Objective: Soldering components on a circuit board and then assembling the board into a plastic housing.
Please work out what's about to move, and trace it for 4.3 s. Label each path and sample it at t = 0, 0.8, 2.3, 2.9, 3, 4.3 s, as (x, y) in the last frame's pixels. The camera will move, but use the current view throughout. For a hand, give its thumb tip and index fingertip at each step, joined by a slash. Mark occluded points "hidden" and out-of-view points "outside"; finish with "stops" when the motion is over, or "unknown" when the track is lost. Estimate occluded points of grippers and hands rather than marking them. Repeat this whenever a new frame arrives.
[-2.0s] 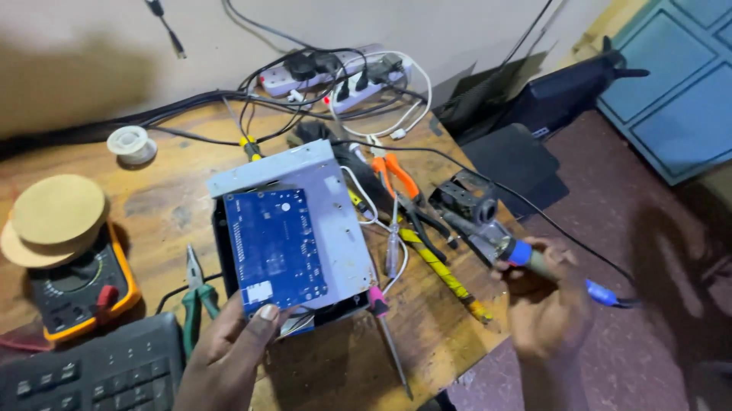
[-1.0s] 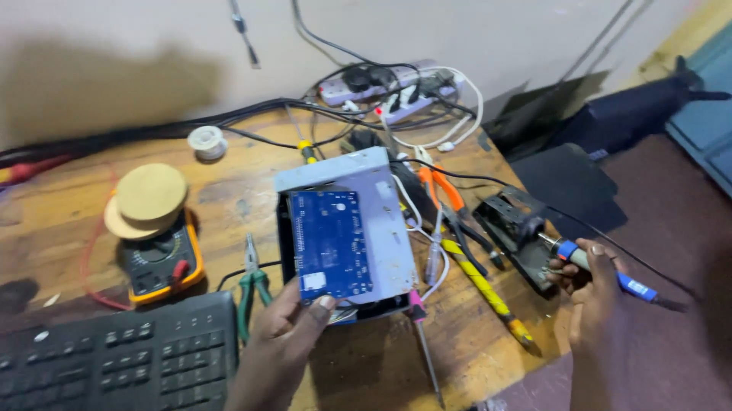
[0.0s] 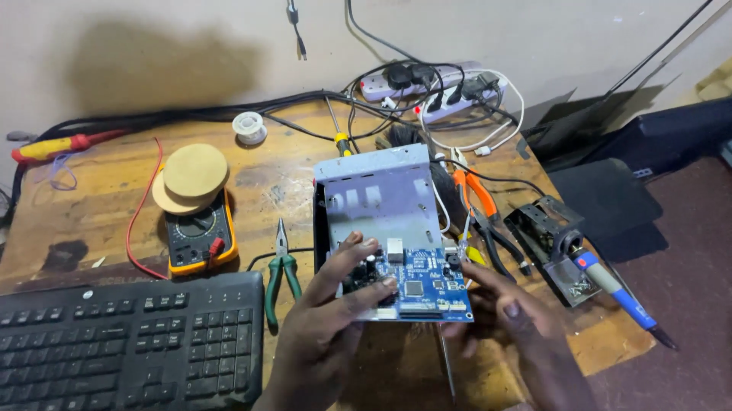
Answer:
blue circuit board: (409, 284) (294, 258) (306, 268) (307, 276) (304, 274) (290, 240)
grey metal cover plate: (380, 217) (380, 217) (479, 239) stops
left hand: (363, 303)/(393, 284) (271, 293)/(261, 251) (308, 313)/(290, 268) (295, 305)/(291, 260) (293, 304)/(287, 258) (292, 280)/(270, 229)
right hand: (505, 300)/(463, 267) (464, 272)/(451, 251) (525, 278)/(521, 275) (507, 281)/(497, 280) (446, 316)/(407, 291) (379, 286)/(367, 274)

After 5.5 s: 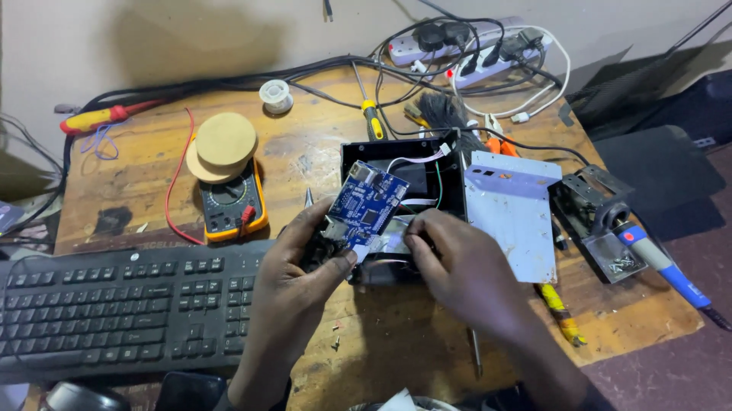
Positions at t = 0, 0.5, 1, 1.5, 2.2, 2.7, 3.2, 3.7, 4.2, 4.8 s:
blue circuit board: (360, 213) (394, 202) (397, 192) (387, 184) (386, 181) (402, 190) (395, 179) (385, 183) (389, 191) (344, 206)
left hand: (354, 256)/(338, 201) (386, 233)/(393, 185) (371, 225)/(399, 177) (376, 223)/(378, 168) (368, 220)/(370, 167) (380, 211)/(399, 170) (370, 194)/(385, 159) (365, 201)/(368, 167) (369, 211)/(376, 178) (311, 205)/(304, 177)
right hand: (411, 241)/(407, 241) (404, 243)/(403, 230) (405, 226)/(407, 228) (407, 248)/(399, 241) (400, 234)/(387, 224) (424, 247)/(420, 230) (385, 259)/(396, 237) (435, 312)/(400, 285) (425, 321)/(398, 277) (411, 258)/(401, 241)

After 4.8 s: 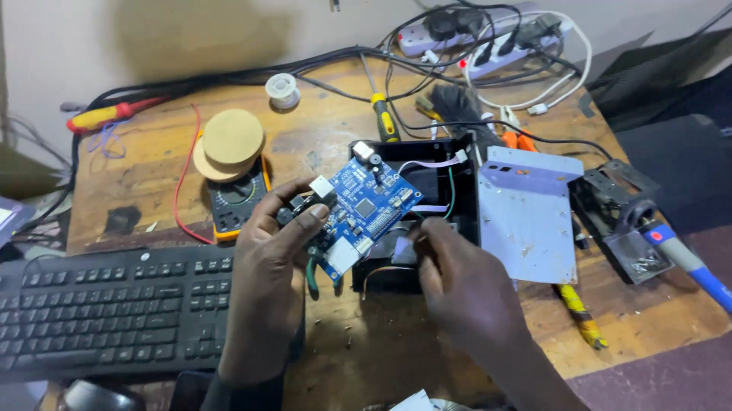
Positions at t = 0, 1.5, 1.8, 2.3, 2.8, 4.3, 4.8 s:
blue circuit board: (356, 210) (347, 244) (347, 242) (357, 192) (404, 192) (402, 224) (393, 222)
left hand: (322, 209)/(314, 180) (309, 250)/(312, 225) (312, 250)/(307, 223) (335, 222)/(313, 184) (389, 225)/(370, 188) (385, 243)/(373, 214) (376, 255)/(355, 225)
right hand: (425, 262)/(414, 244) (412, 262)/(402, 239) (413, 262)/(403, 238) (415, 243)/(405, 225) (435, 247)/(428, 238) (412, 236)/(410, 221) (419, 247)/(421, 232)

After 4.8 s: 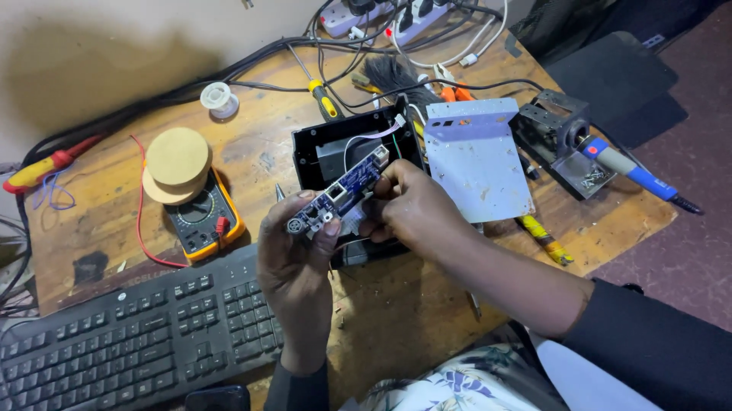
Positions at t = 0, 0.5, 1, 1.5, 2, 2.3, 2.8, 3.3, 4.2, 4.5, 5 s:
blue circuit board: (341, 194) (347, 206) (346, 211) (354, 213) (355, 216) (349, 213) (337, 206) (338, 211) (330, 206) (341, 213) (351, 221)
left hand: (333, 229)/(305, 205) (343, 242)/(316, 216) (346, 238)/(339, 206) (352, 241)/(348, 202) (351, 245)/(349, 211) (346, 244)/(346, 207) (339, 238)/(326, 204) (338, 246)/(327, 212) (332, 241)/(316, 207) (343, 251)/(326, 213) (355, 259)/(338, 222)
right hand: (378, 213)/(377, 198) (378, 212)/(379, 198) (373, 213)/(377, 199) (383, 213)/(370, 194) (383, 219)/(373, 194) (387, 219)/(388, 199) (373, 226)/(370, 203) (365, 217)/(378, 203) (369, 228)/(370, 210) (377, 233)/(381, 209) (363, 225)/(364, 207)

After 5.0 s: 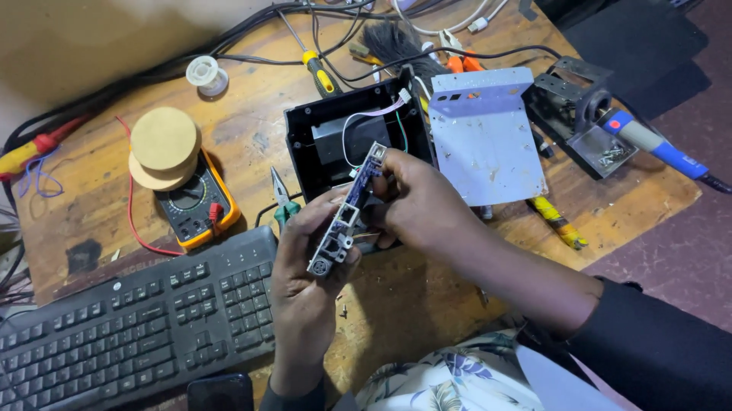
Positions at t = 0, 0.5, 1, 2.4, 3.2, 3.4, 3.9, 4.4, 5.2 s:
blue circuit board: (349, 210) (335, 214) (336, 228) (355, 235) (362, 165) (363, 166) (359, 168) (360, 169) (379, 222)
left hand: (355, 253)/(335, 212) (338, 252)/(319, 211) (338, 264)/(325, 220) (349, 267)/(348, 227) (334, 159)/(316, 121) (332, 164)/(299, 109) (333, 190)/(294, 120) (304, 214)/(294, 132) (324, 248)/(311, 219)
right hand: (363, 213)/(364, 193) (369, 215)/(359, 216) (362, 209)/(384, 233) (405, 243)/(363, 198) (403, 162)/(397, 108) (405, 157)/(401, 113) (414, 155)/(410, 118) (415, 155)/(408, 114) (452, 240)/(452, 241)

